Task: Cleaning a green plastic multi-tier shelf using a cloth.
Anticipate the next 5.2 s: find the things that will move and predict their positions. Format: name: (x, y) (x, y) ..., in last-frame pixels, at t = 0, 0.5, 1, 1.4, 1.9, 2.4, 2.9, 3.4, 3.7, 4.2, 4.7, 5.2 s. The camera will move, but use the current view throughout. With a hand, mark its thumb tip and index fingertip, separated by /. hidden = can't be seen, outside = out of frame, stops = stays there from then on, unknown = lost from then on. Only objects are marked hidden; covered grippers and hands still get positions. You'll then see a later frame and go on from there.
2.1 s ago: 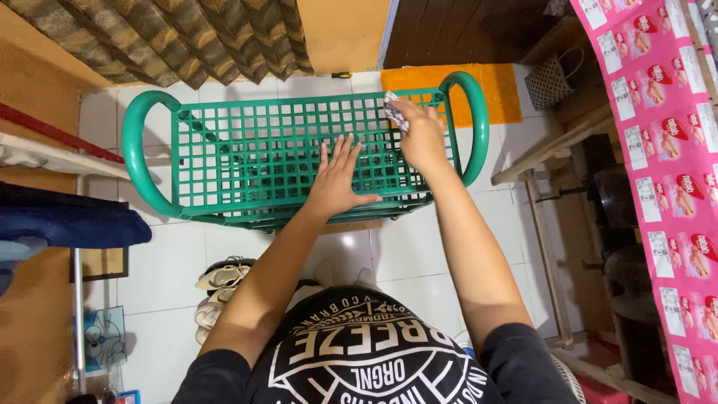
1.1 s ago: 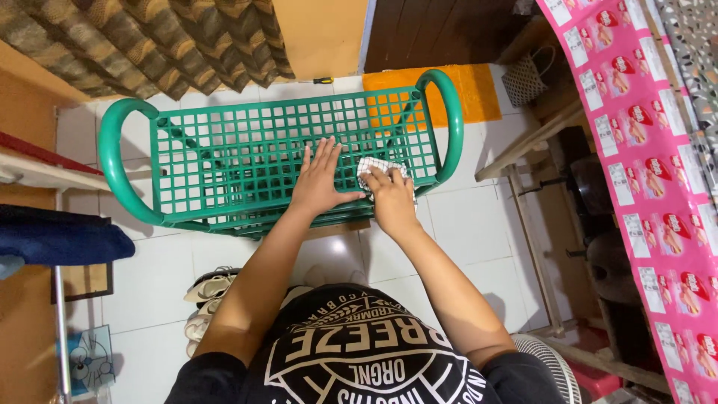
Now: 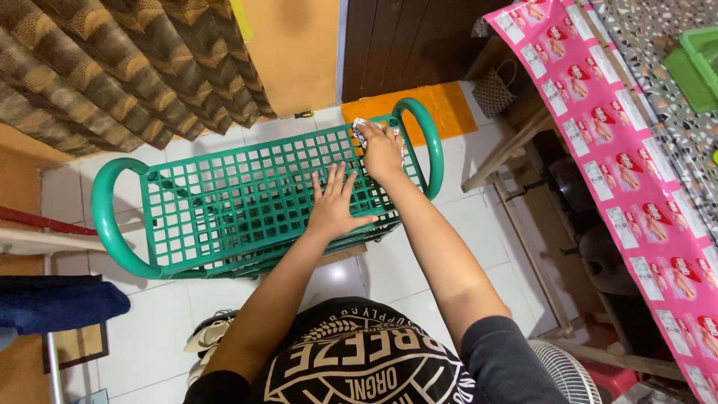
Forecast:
white checkered cloth: (368, 131) (376, 151) (385, 183) (391, 207) (403, 194) (377, 120) (382, 137) (388, 164) (392, 183) (386, 196) (387, 141) (394, 210)
right hand: (371, 148)/(359, 125) (369, 172)/(362, 152) (378, 213)/(371, 183) (383, 226)/(375, 204) (411, 210)/(395, 192) (375, 140)/(365, 115) (378, 160)/(375, 138) (380, 188)/(380, 160) (387, 207)/(385, 181) (396, 222)/(385, 195) (387, 162)/(383, 141) (402, 238)/(395, 211)

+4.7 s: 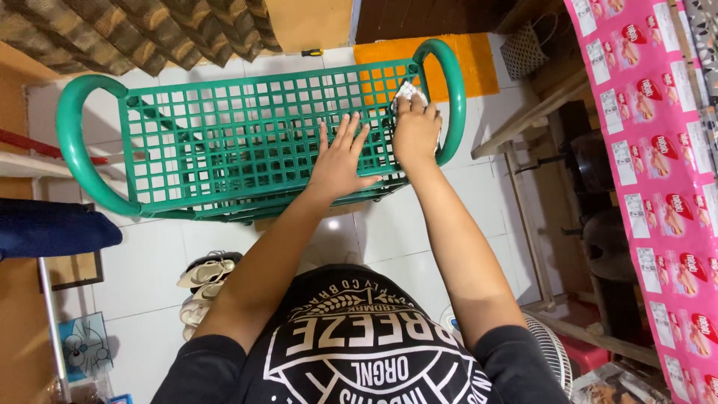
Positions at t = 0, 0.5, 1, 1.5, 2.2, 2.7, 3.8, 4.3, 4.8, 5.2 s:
white checkered cloth: (409, 97) (409, 174) (429, 228) (423, 220) (452, 128) (436, 88) (411, 33) (423, 33) (429, 80) (423, 129)
left hand: (376, 182)/(366, 126) (376, 184)/(364, 125) (363, 173)/(362, 156) (359, 206)/(363, 192) (372, 190)/(373, 168) (381, 175)/(375, 152) (380, 181)/(373, 156) stops
right hand: (407, 120)/(405, 96) (415, 204)/(410, 174) (431, 236)/(427, 210) (427, 238)/(423, 200) (463, 165)/(454, 115) (430, 108)/(430, 76) (398, 23)/(396, 28) (415, 23)/(410, 28) (426, 89)/(422, 61) (420, 156)/(409, 133)

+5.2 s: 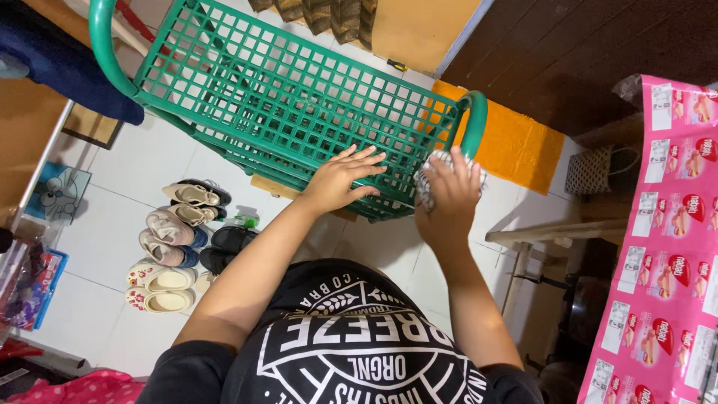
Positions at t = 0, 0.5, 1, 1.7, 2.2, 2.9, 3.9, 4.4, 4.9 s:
white checkered cloth: (440, 175) (412, 204) (388, 219) (269, 246) (278, 261) (346, 208) (380, 162) (276, 132) (345, 162)
left hand: (377, 195)/(384, 171) (374, 195)/(382, 171) (326, 189)/(333, 171) (272, 272)/(263, 226) (287, 284)/(273, 242) (246, 199)/(237, 172) (264, 151)/(248, 127) stops
right hand: (424, 195)/(426, 171) (394, 221)/(395, 199) (378, 232)/(378, 218) (258, 255)/(269, 234) (261, 277)/(279, 255) (341, 209)/(349, 202) (367, 170)/(385, 162) (271, 141)/(279, 126) (344, 171)/(352, 148)

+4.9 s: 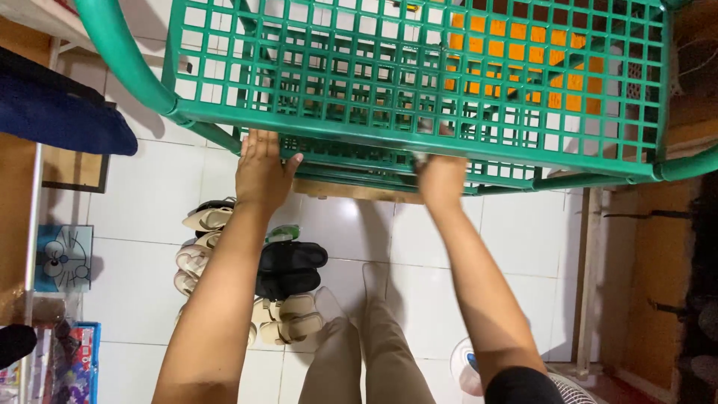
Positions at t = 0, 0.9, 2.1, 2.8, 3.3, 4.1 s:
white checkered cloth: (430, 144) (304, 120) (505, 98) (346, 75) (335, 116) (477, 164)
left hand: (300, 155)/(270, 125) (300, 157)/(272, 124) (289, 159)/(261, 135) (283, 163)/(262, 131) (282, 164)/(254, 127) (284, 158)/(260, 132)
right hand: (429, 157)/(437, 123) (302, 137)/(307, 108) (485, 96)/(492, 84) (342, 99)/(344, 78) (334, 127)/(320, 116) (466, 184)/(481, 150)

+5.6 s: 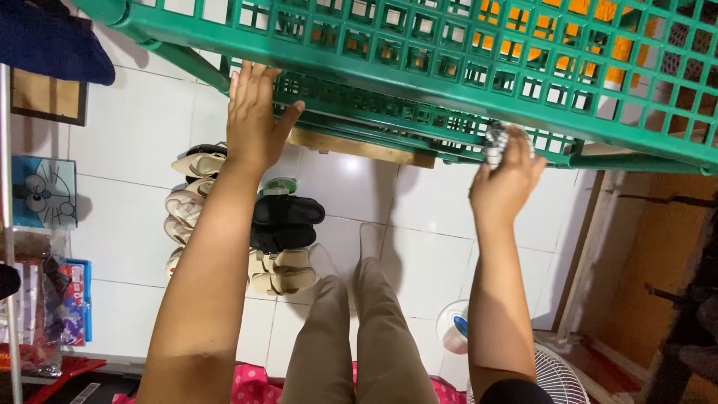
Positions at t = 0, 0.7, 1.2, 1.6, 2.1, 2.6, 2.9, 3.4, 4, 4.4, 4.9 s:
white checkered cloth: (503, 144) (433, 133) (367, 123) (529, 102) (295, 104) (298, 24) (377, 40) (513, 99) (531, 107) (383, 128) (489, 152)
left hand: (299, 104)/(276, 70) (299, 108)/(274, 69) (297, 106)/(267, 62) (274, 116)/(253, 74) (259, 142)/(263, 84) (264, 140)/(267, 82) (271, 142)/(268, 82) (279, 149)/(259, 81) (294, 153)/(262, 82) stops
right hand: (489, 166)/(504, 130) (419, 157)/(438, 116) (376, 148)/(373, 113) (518, 110)/(540, 88) (303, 121)/(299, 84) (290, 57)/(274, 24) (369, 75)/(362, 45) (502, 104)/(516, 79) (523, 120)/(530, 97) (380, 151)/(390, 111) (477, 178)/(489, 136)

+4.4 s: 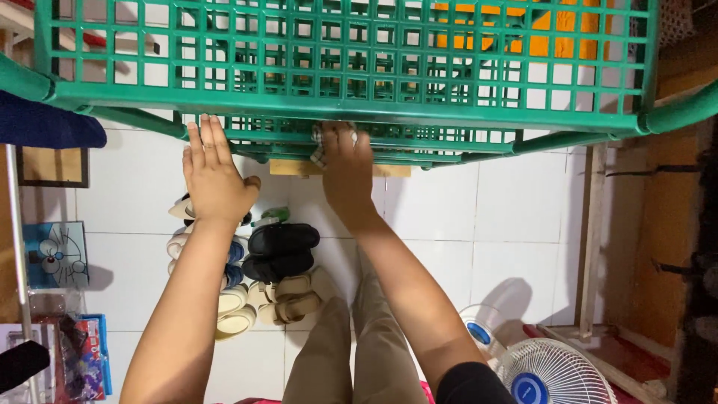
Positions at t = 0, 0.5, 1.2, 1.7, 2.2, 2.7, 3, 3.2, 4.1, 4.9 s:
white checkered cloth: (330, 141) (429, 147) (481, 163) (388, 221) (272, 158) (372, 162) (439, 163) (435, 163) hidden hidden
left hand: (254, 177)/(209, 119) (251, 180)/(210, 117) (251, 182)/(211, 115) (247, 202)/(249, 174) (270, 184)/(263, 152) (267, 189)/(259, 151) (265, 190)/(259, 151) (267, 190)/(259, 150) (271, 203)/(272, 158) (273, 205)/(272, 164)
right hand: (332, 163)/(332, 125) (425, 174)/(424, 133) (472, 194)/(485, 152) (393, 246)/(388, 213) (289, 174)/(271, 144) (377, 175)/(373, 150) (440, 176)/(442, 153) (437, 172)/(439, 153) (385, 142)/(386, 137) (360, 165)/(355, 147)

